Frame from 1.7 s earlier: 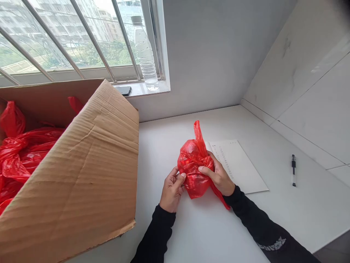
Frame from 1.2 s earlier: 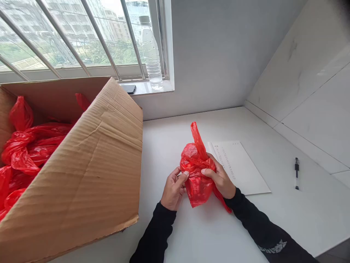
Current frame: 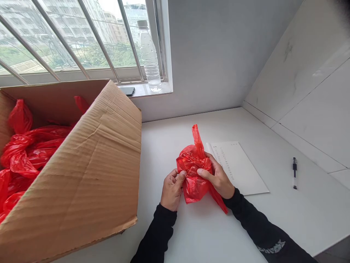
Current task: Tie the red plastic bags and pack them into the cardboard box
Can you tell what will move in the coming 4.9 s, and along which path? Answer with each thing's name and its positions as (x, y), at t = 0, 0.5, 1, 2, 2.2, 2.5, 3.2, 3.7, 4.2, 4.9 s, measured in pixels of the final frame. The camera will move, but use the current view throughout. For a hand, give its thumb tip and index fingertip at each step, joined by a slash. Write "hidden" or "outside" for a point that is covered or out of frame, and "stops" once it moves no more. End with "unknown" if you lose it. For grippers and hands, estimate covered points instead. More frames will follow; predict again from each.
knotted red plastic bag: (195, 172) (196, 173) (196, 172) (191, 171) (192, 171) (193, 169) (187, 163) stops
left hand: (187, 172)/(188, 170) (189, 174)/(190, 169) (189, 173)/(193, 168) (185, 171)/(187, 167) (184, 171)/(188, 168) (186, 172)/(188, 167) (184, 171)/(181, 162) (183, 170)/(181, 162) (188, 174)/(182, 162) (194, 180)/(185, 161)
right hand: (200, 169)/(198, 153) (201, 166)/(199, 153) (200, 166)/(199, 151) (195, 175)/(197, 151) (194, 176)/(196, 152) (196, 172)/(198, 150) (193, 173)/(198, 150) (192, 179)/(196, 152) (193, 177)/(195, 153) (197, 168)/(193, 160)

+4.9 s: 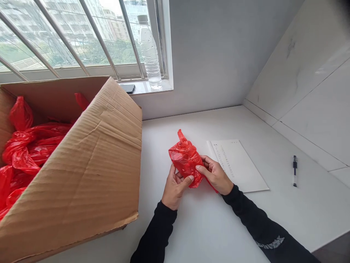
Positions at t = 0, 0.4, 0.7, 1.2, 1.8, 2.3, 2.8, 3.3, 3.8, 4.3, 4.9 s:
knotted red plastic bag: (186, 161) (187, 162) (189, 164) (194, 169) (190, 163) (192, 168) (192, 177) (192, 178) (194, 179) (189, 171) (184, 166)
left hand: (194, 177)/(185, 159) (191, 173)/(187, 162) (195, 179)/(189, 164) (196, 176)/(199, 178) (183, 171)/(188, 157) (186, 171)/(189, 167) (190, 175)/(190, 166) (192, 179)/(188, 165) (195, 180)/(192, 170) (184, 171)/(183, 162) (172, 166)/(177, 162)
right hand: (198, 166)/(194, 158) (197, 166)/(195, 162) (202, 160)/(196, 155) (202, 161)/(196, 155) (196, 182)/(190, 166) (204, 160)/(199, 152) (204, 160)/(196, 156) (202, 165)/(195, 159) (199, 167)/(195, 161) (198, 168)/(194, 154) (191, 179)/(195, 152)

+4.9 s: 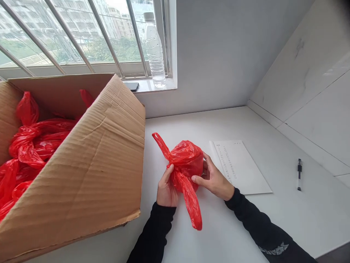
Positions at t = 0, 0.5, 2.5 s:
knotted red plastic bag: (186, 165) (190, 166) outside
left hand: (174, 165)/(179, 161) (181, 168)/(184, 160) (168, 176)/(174, 170)
right hand: (193, 179)/(198, 152) (196, 169)/(195, 156) outside

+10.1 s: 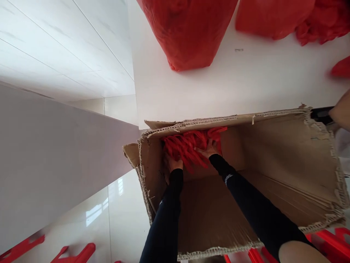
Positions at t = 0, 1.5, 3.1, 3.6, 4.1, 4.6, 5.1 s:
bunch of red plastic bags: (177, 148) hidden hidden hidden hidden outside outside
bunch of red plastic bags: (201, 142) hidden outside outside outside outside outside

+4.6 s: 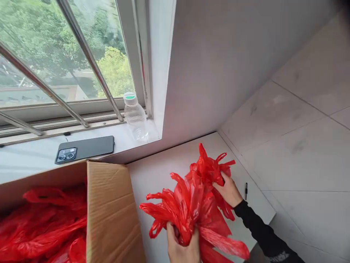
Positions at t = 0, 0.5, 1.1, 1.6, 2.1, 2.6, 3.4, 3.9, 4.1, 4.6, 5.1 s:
bunch of red plastic bags: outside (173, 167) (183, 187) stops
bunch of red plastic bags: (209, 175) (197, 155) (205, 172) stops
red plastic bag with loop handles: hidden hidden (176, 230) outside (196, 259) (182, 244) (188, 243) (189, 252) (190, 254) (194, 251) (194, 252)
right hand: (214, 183)/(212, 175) (194, 161)/(198, 155) (221, 225)/(218, 209) outside (211, 249)/(196, 245) (196, 260)/(190, 242) (205, 245)/(198, 236) (199, 250)/(191, 239) (201, 258)/(191, 245) (201, 254)/(200, 253) (201, 257)/(199, 253)

